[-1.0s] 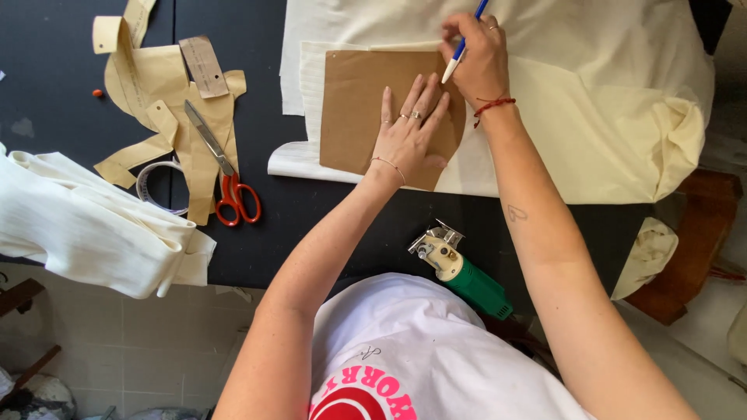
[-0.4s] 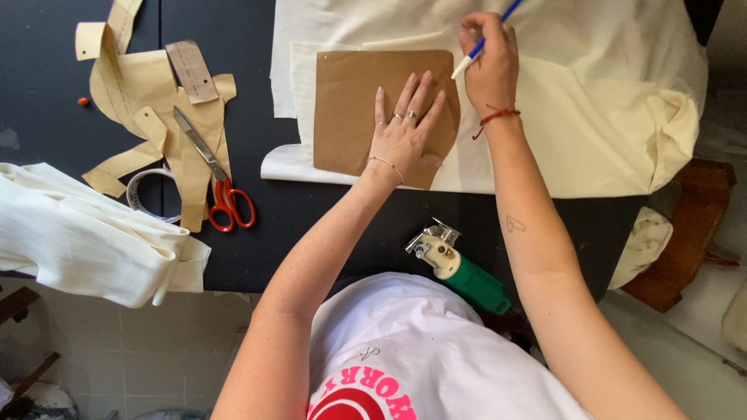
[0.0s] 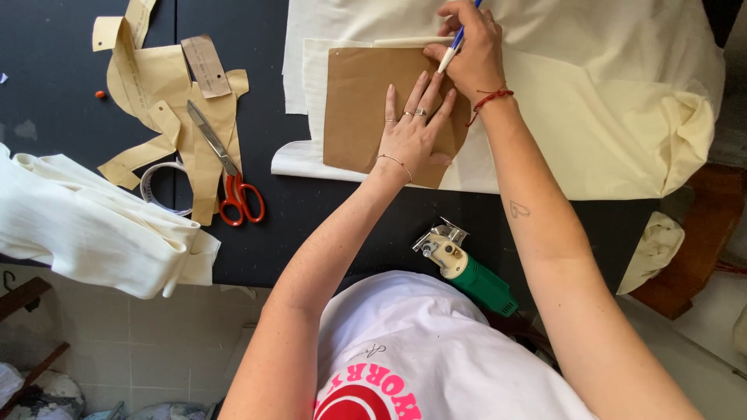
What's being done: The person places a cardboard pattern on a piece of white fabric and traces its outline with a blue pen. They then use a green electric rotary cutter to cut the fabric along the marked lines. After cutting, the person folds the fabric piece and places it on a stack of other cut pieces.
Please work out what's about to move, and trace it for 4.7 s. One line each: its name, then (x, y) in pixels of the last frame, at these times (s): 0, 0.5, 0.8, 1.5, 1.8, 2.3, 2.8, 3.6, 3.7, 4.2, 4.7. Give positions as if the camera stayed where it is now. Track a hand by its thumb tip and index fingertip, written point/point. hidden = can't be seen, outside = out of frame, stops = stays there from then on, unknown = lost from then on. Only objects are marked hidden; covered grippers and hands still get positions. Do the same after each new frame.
blue pen with white cap: (460, 34) (411, 41) (419, 46) (519, 25) (524, 27) (529, 9) (512, 97) (494, 126) (495, 125) (516, 123) (497, 84)
brown cardboard pattern: (394, 112) (389, 114) (389, 109) (389, 102) (389, 102) (389, 102) (394, 94) (389, 105) stops
large cream-white fabric: (542, 120) (542, 120) (542, 120) (535, 117) (535, 115) (538, 104) (535, 113) stops
left hand: (446, 163)/(453, 89) (445, 164)/(444, 107) (444, 160)/(436, 121) (319, 58)/(299, 53) (314, 52)/(297, 39) (311, 32)/(302, 30) (335, 137)/(334, 124) (344, 179)/(352, 168) (349, 178)/(352, 163) (435, 169)/(443, 107) (431, 145)/(460, 69)
right hand: (430, 50)/(442, 16) (395, 68)/(396, 47) (392, 62)/(398, 49) (480, 46)/(488, 36) (483, 39)/(495, 36) (491, 17)/(502, 18) (468, 91)/(484, 82) (454, 124)/(469, 109) (454, 124)/(468, 110) (499, 118)/(511, 87) (491, 75)/(485, 67)

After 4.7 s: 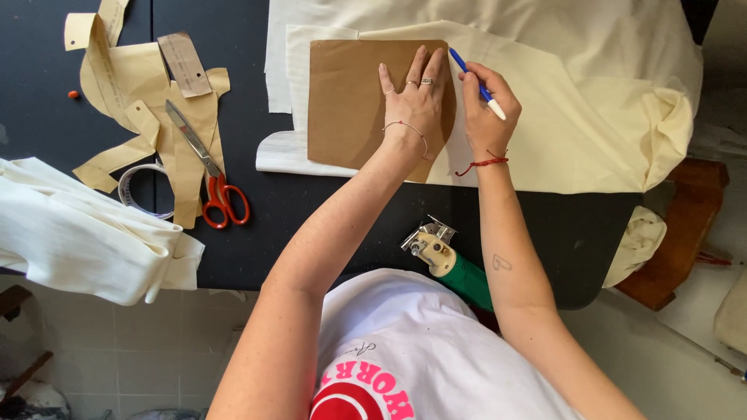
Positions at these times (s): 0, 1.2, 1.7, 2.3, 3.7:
blue pen with white cap: (477, 84) (349, 176) (440, 193) (306, 114) (516, 83)
left hand: (416, 144)/(442, 69) (319, 151)/(317, 152) (309, 146)/(318, 148) (340, 163)/(344, 144) (319, 143)/(315, 99)
right hand: (472, 75)/(466, 67) (331, 175)/(327, 170) (417, 188)/(414, 184) (293, 134)/(291, 128) (491, 83)/(491, 91)

